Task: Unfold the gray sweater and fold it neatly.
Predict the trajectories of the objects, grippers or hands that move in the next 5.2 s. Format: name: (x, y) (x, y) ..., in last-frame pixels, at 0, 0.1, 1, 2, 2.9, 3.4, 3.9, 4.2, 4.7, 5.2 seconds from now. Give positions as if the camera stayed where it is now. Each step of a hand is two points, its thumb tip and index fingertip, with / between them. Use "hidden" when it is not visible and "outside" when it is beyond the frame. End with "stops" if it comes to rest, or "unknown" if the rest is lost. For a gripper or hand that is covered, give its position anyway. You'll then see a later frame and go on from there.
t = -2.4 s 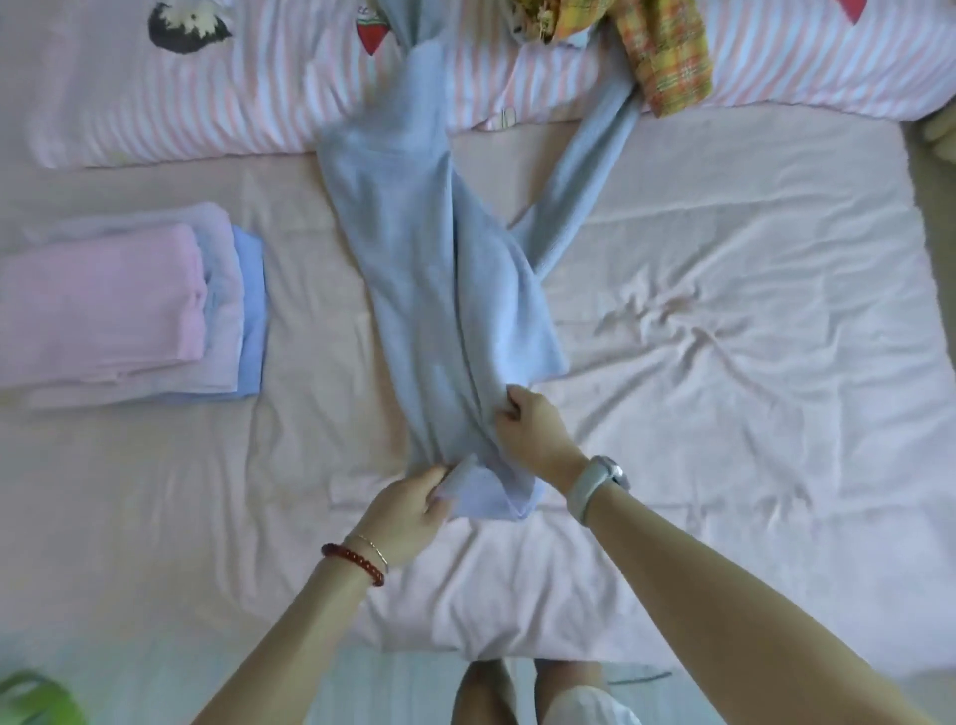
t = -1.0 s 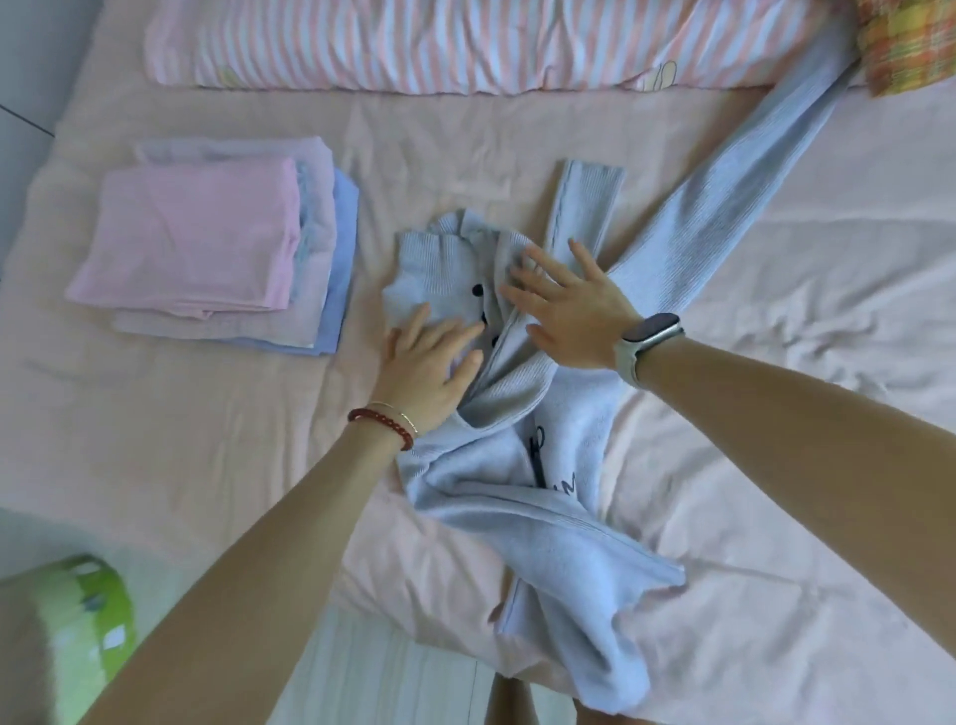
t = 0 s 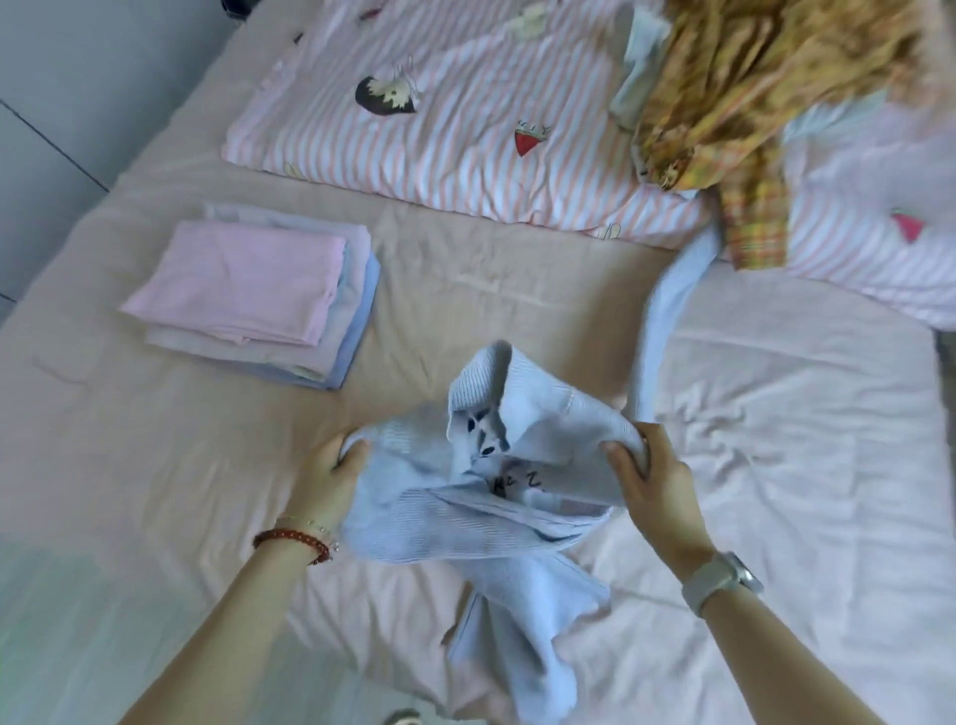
gray knit sweater: (500, 501) (496, 545) hidden (528, 432) (523, 458) (527, 456) (664, 456) (609, 442) (653, 492) (719, 460)
left hand: (364, 436)/(382, 436) (348, 456)/(367, 467) unknown
right hand: (602, 437)/(617, 433) (639, 493)/(649, 487) unknown

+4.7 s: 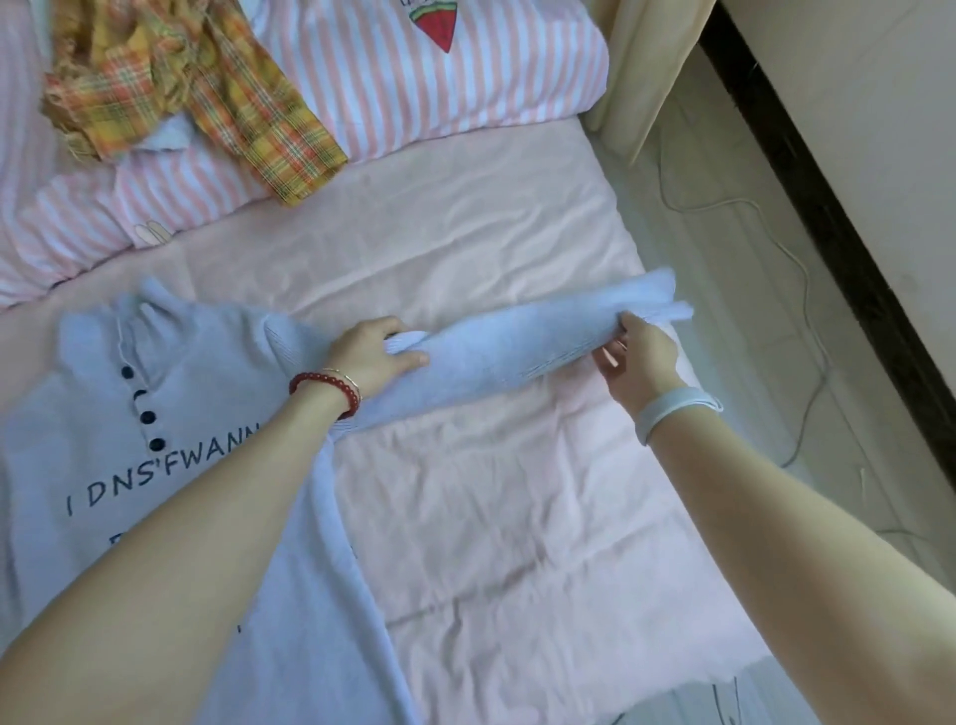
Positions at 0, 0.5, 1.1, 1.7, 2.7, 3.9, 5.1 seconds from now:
gray knit sweater: (254, 576) (52, 654) (172, 570) (221, 533) (50, 618) (181, 558) (84, 597)
left hand: (432, 355)/(412, 344) (53, 378)/(157, 401) (170, 635)/(151, 654) (10, 719)/outside outside (128, 536)/(114, 481) outside
right hand: (617, 314)/(621, 315) (300, 410)/(288, 386) (267, 603)/(262, 566) (132, 674)/(131, 633) outside (343, 625)/(362, 594) (172, 435)/(197, 415)

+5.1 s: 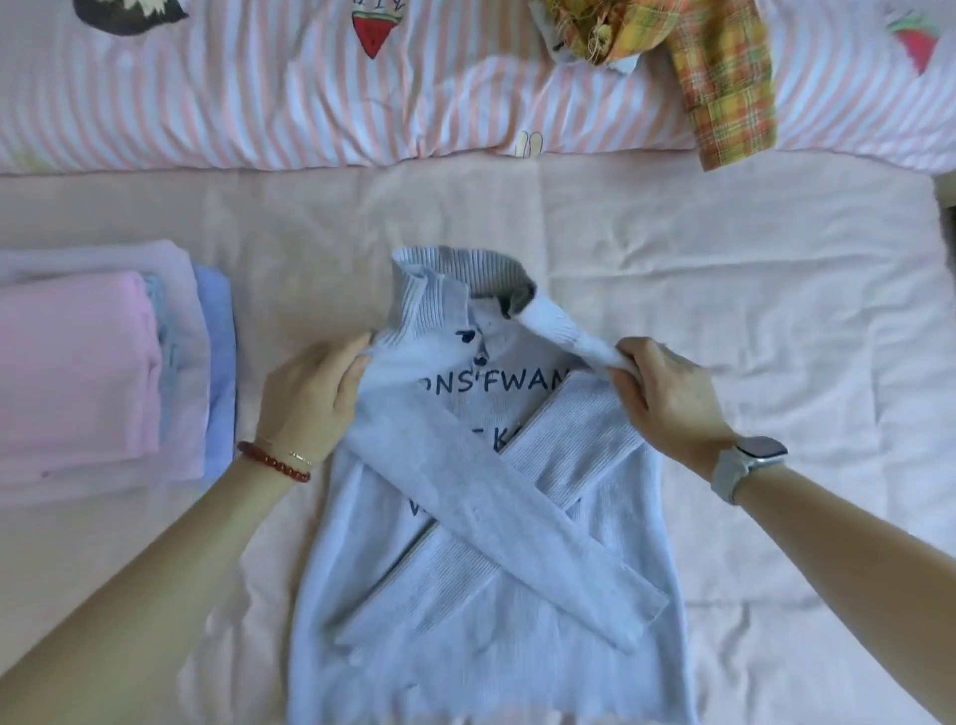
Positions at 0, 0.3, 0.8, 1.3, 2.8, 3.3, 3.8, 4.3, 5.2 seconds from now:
gray knit sweater: (493, 493) (491, 562) (491, 573) (491, 565) (486, 491) (492, 490) (495, 482) (501, 486) (393, 497)
left hand: (360, 350)/(365, 331) (346, 576)/(383, 571) (420, 491)/(415, 444) (338, 434)/(326, 436) (363, 377)/(334, 352) (325, 573)/(347, 551) (434, 487)/(414, 431) (529, 521)/(514, 466) (323, 502)/(316, 521)
right hand: (615, 364)/(618, 350) (641, 560)/(637, 547) (558, 504)/(549, 457) (622, 452)/(624, 408) (637, 361)/(646, 341) (671, 564)/(655, 533) (590, 469)/(595, 429) (644, 485)/(655, 471) (395, 496)/(360, 468)

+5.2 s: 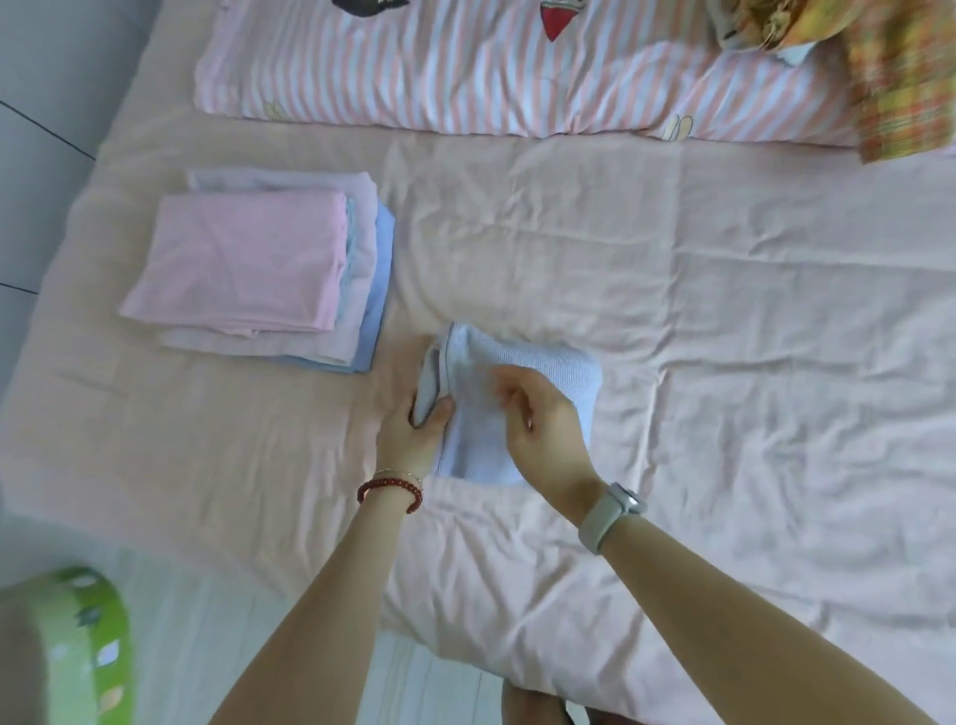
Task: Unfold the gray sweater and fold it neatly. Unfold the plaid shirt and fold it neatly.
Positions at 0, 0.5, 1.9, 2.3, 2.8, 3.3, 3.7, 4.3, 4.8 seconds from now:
gray knit sweater: (505, 407) (503, 401) (257, 271) (252, 266) (254, 258) stops
left hand: (448, 396)/(443, 407) (445, 408)/(430, 375) (170, 235)/(180, 233) (200, 251)/(204, 221) (150, 225)/(153, 192) (653, 603)/(647, 520) outside unknown
right hand: (517, 391)/(490, 367) (469, 398)/(472, 365) (273, 252)/(334, 235) (238, 262)/(242, 226) (220, 245)/(251, 215) outside outside unknown

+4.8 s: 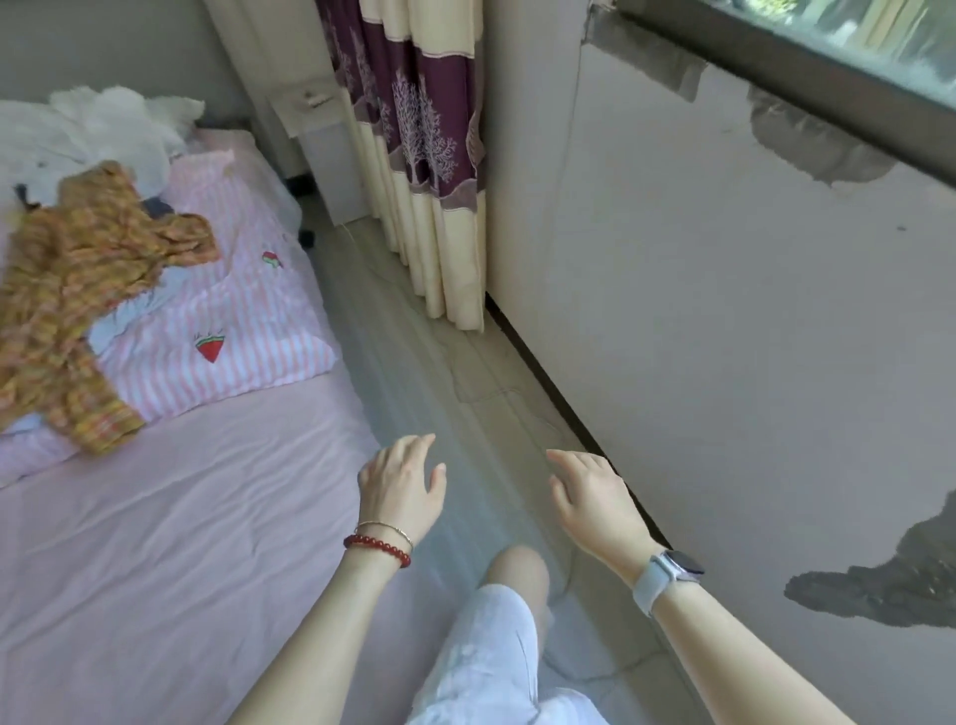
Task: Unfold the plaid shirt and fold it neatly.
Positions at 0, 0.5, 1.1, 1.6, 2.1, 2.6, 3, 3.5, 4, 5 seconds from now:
yellow plaid shirt: (75, 292) (75, 292) (75, 292) (89, 269) (98, 265) (139, 325) (128, 312) (129, 312) (137, 330) (91, 274)
left hand: (439, 467)/(428, 439) (280, 242)/(268, 228) (146, 179)/(123, 179) (118, 199)/(131, 197) (76, 218)/(102, 245) (142, 320)/(105, 366) (160, 344)/(159, 346) (188, 294)/(200, 306) (245, 351)/(201, 351) (72, 225)/(71, 228)
right hand: (560, 471)/(548, 446) (367, 223)/(358, 217) (191, 145)/(179, 148) (171, 164)/(154, 159) (175, 205)/(187, 211) (189, 307)/(154, 308) (243, 289)/(241, 306) (231, 276)/(224, 289) (241, 279)/(232, 291) (64, 181)/(47, 194)

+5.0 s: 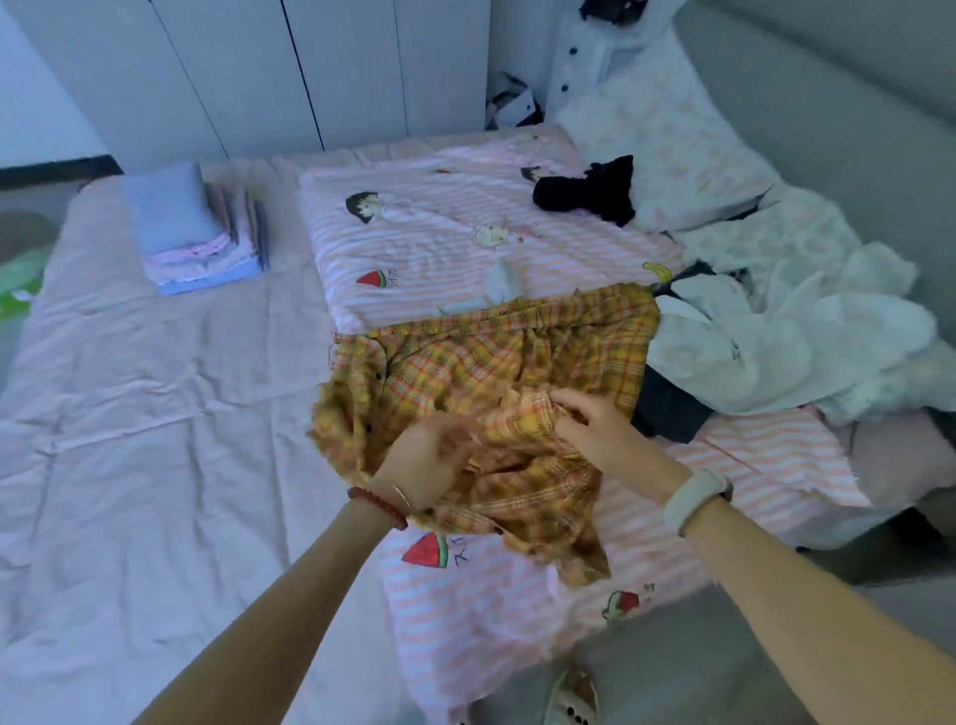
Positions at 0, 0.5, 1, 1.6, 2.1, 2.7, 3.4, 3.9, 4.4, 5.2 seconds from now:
yellow plaid shirt: (500, 411) (818, 305) outside outside (667, 479) outside outside (114, 467) (180, 492) (132, 500)
left hand: (475, 435)/(481, 428) outside unknown
right hand: (549, 410)/(538, 385) outside unknown

